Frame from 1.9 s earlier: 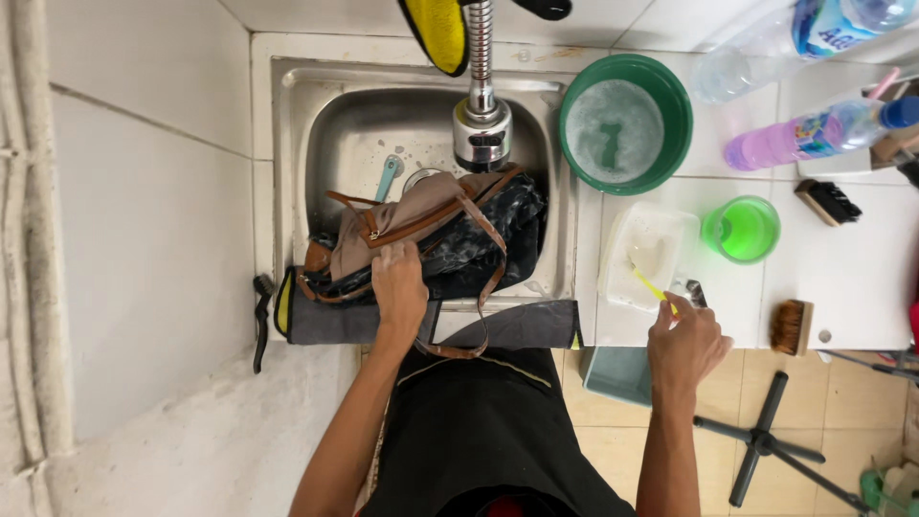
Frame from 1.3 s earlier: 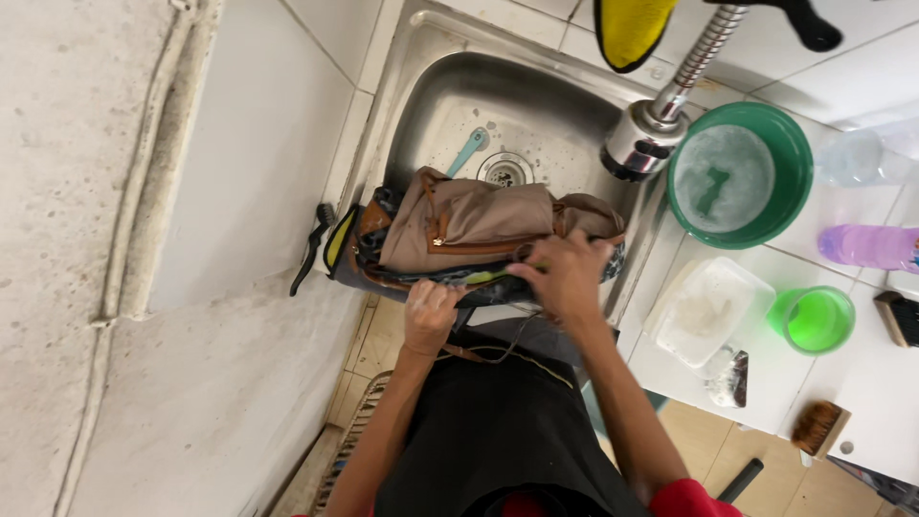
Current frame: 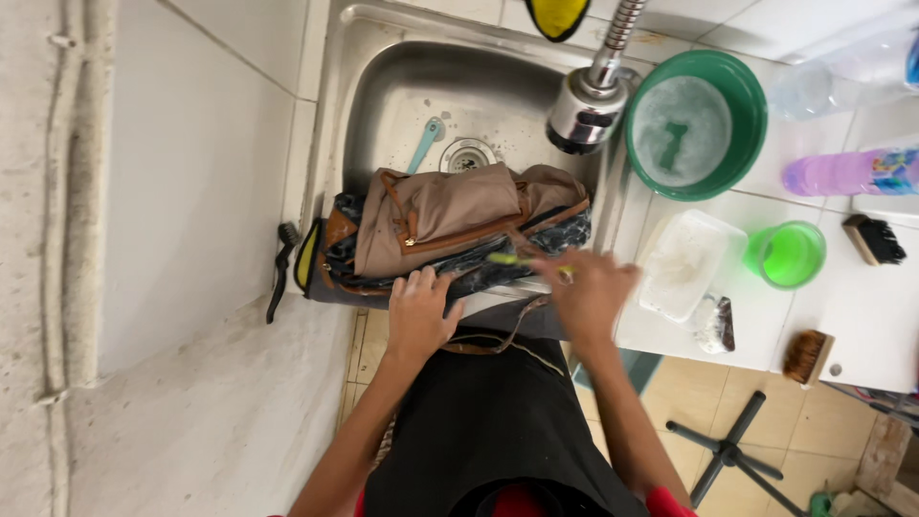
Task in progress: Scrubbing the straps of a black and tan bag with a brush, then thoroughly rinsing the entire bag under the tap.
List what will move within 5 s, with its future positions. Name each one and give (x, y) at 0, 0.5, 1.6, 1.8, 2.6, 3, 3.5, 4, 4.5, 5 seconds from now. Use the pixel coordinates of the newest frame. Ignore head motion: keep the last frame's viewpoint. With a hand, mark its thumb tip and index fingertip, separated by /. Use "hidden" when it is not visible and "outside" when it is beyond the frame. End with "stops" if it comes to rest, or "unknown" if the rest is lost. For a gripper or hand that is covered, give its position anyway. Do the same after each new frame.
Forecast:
yellow toothbrush: (526, 263) (703, 294) (583, 305) (536, 307) (572, 304) (510, 303) (545, 296) (428, 271) (369, 243) (404, 242)
left hand: (467, 306)/(448, 290) (565, 279)/(536, 285) (547, 380)/(530, 372) (544, 381)/(528, 372) (536, 381)/(524, 371) (539, 382)/(524, 372) (431, 302)/(427, 302) (357, 272)/(335, 260) (357, 266)/(342, 254) (374, 268)/(371, 265)
right hand: (540, 273)/(560, 278) (706, 307)/(721, 321) (576, 312)/(596, 327) (556, 313)/(577, 326) (579, 317)/(598, 332) (530, 312)/(549, 325) (538, 304)/(559, 319) (427, 274)/(451, 274) (386, 248)/(407, 257) (424, 250)/(447, 251)

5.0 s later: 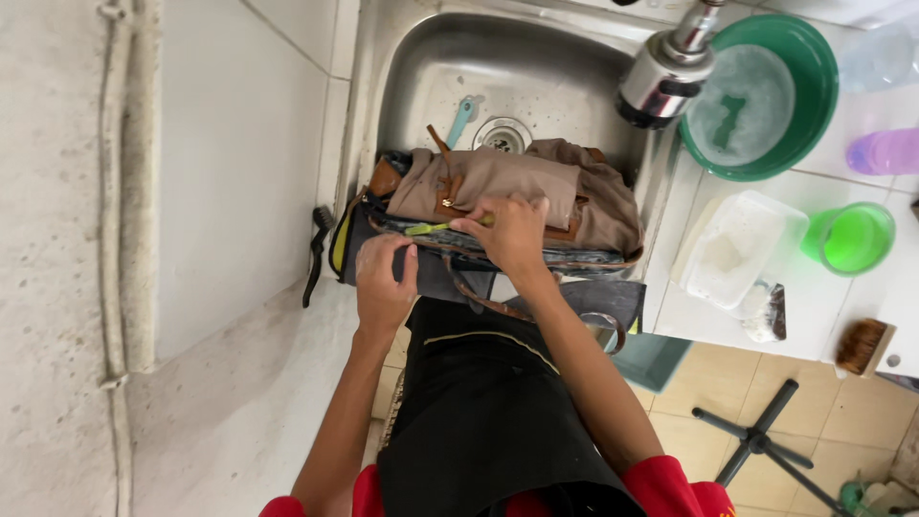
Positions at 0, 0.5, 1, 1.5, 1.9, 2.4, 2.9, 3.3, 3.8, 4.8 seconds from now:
black and tan bag: (505, 205) (509, 202) (514, 209) (505, 203) (509, 265) (505, 275) (517, 285) (516, 274) (510, 283) (514, 286)
yellow toothbrush: (442, 227) (563, 268) (642, 220) (599, 129) (640, 274) (572, 177) (622, 173) (736, 272) (554, 256) (440, 262)
left hand: (413, 254)/(411, 251) (483, 268)/(482, 268) (464, 187)/(460, 182) (456, 176)/(435, 169) (433, 323)/(437, 314) (453, 228)/(439, 190) (457, 251)/(450, 251) (448, 241)/(444, 237) (445, 241)/(447, 241) (444, 253)/(442, 245)
right hand: (463, 235)/(486, 237) (567, 280)/(589, 290) (639, 242)/(666, 249) (602, 186)/(607, 187) (623, 333)/(631, 328) (563, 241)/(584, 234) (604, 253)/(631, 243) (753, 306)/(734, 305) (577, 297)/(567, 287) (464, 283)/(462, 281)

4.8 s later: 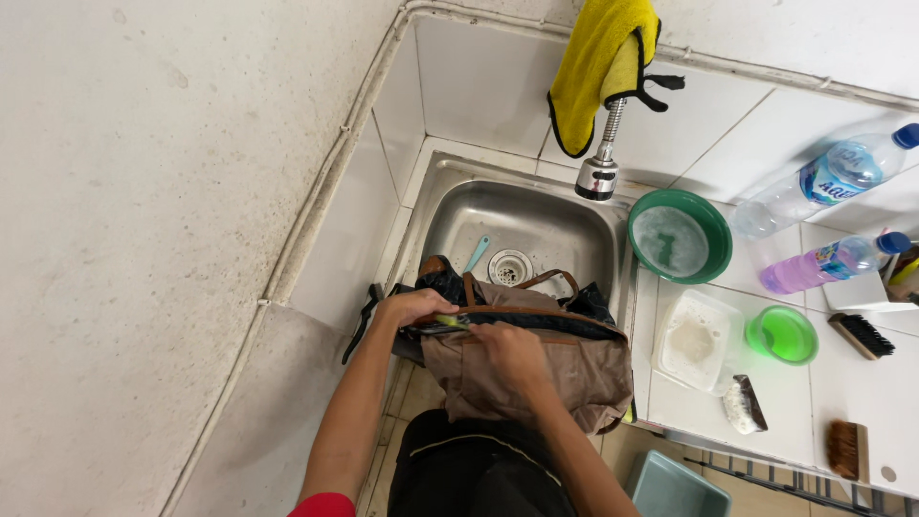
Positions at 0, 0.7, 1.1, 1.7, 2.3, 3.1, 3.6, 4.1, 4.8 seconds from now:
yellow toothbrush: (462, 325) (453, 327) (437, 331) (476, 332) (702, 352) (489, 330) (548, 337) (557, 340) (711, 367)
left hand: (467, 315)/(463, 319) (464, 316)/(462, 321) (465, 315)/(464, 321) (464, 317)/(460, 325) (474, 329)/(457, 336) (499, 310)/(494, 323) (526, 316)/(534, 326) (520, 319)/(530, 324) (556, 330)/(546, 324)
right hand: (480, 341)/(478, 344) (476, 345)/(473, 344) (461, 352)/(453, 351) (491, 362)/(484, 348) (688, 387)/(686, 376) (508, 370)/(503, 344) (540, 373)/(540, 354) (537, 381)/(536, 361) (707, 397)/(705, 387)

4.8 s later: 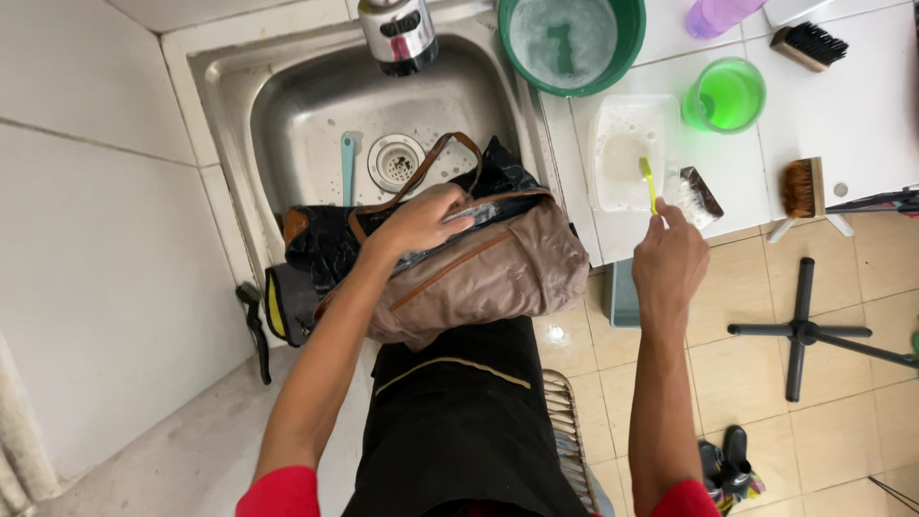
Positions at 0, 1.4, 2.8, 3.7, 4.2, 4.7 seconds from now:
black and tan bag: (452, 256) (442, 268) (385, 155) (398, 207) stops
yellow toothbrush: (650, 191) (546, 240) (653, 191) stops
left hand: (471, 232)/(460, 222) (490, 229)/(482, 242) (231, 211)/(269, 199) (353, 246)/(358, 250) (428, 135)/(428, 112) (405, 150)/(416, 118)
right hand: (656, 230)/(650, 216) (540, 286)/(546, 265) (489, 48)/(499, 33) (405, 87)/(405, 88) (421, 148)/(416, 161) (414, 167)/(419, 155)

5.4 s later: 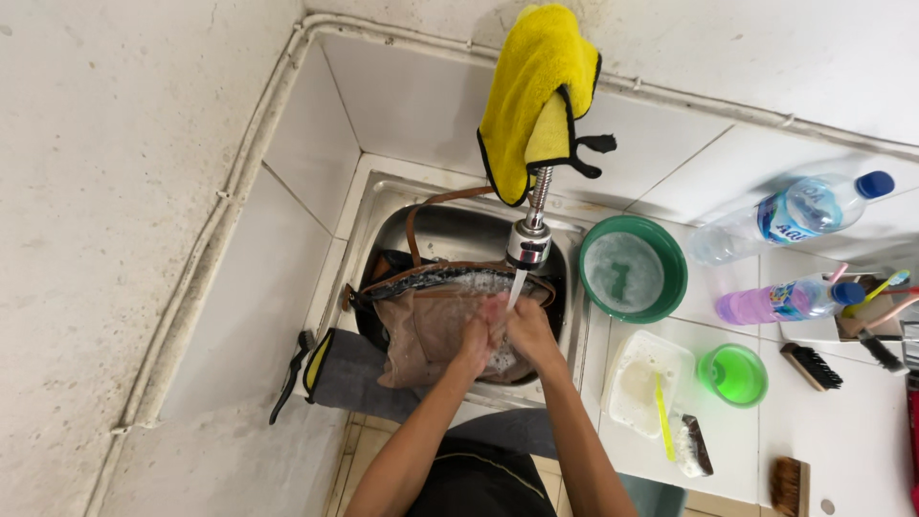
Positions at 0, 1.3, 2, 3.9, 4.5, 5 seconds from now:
yellow cloth with black trim: (536, 98) (536, 98) (540, 85) (391, 184) stops
left hand: (493, 295)/(497, 316) (472, 316)/(497, 313) (594, 150)/(508, 92) (486, 302)/(505, 302) (462, 324)/(457, 330) (477, 360)/(485, 300)
right hand: (500, 307)/(497, 331) (497, 338)/(476, 345) (598, 75)/(571, 48) (473, 300)/(471, 315) (465, 324)/(479, 300) (495, 324)/(497, 316)

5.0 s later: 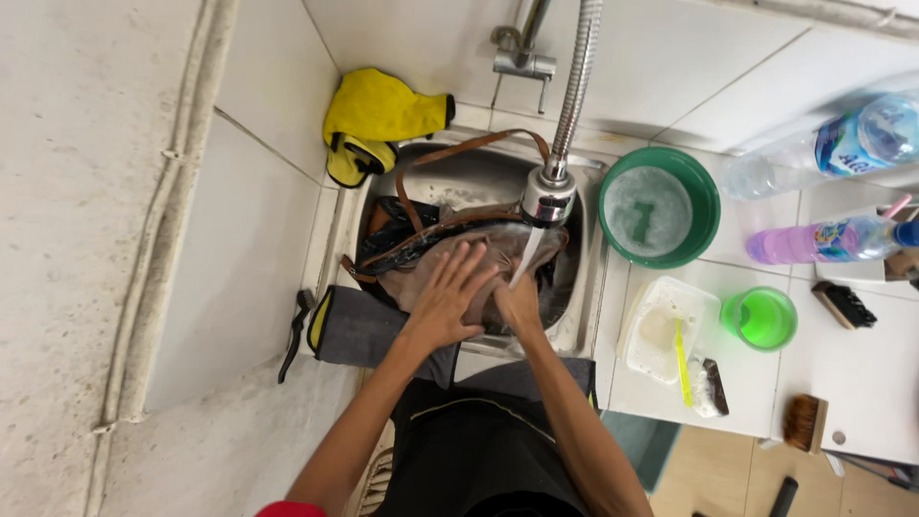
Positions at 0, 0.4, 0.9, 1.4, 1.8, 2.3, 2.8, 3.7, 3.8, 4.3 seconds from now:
white-bristled scrub brush: (708, 388) (708, 388) (708, 388) (708, 388) (708, 388) (708, 388) (758, 447) (509, 304) (507, 295) (504, 289)
left hand: (486, 317)/(492, 254) (509, 274)/(492, 289) (508, 225)/(502, 261) (488, 284)/(461, 217) (498, 308)/(476, 306) (533, 318)/(545, 330) (585, 358)/(583, 376) (500, 265)/(522, 265) stops
right hand: (503, 275)/(505, 266) (506, 285)/(510, 256) (515, 264)/(509, 258) (515, 239)/(508, 269) (513, 297)/(511, 284) (679, 403)/(695, 398) (741, 433)/(749, 443) (524, 248)/(509, 289) (523, 250)/(510, 272) (514, 253)/(491, 257)

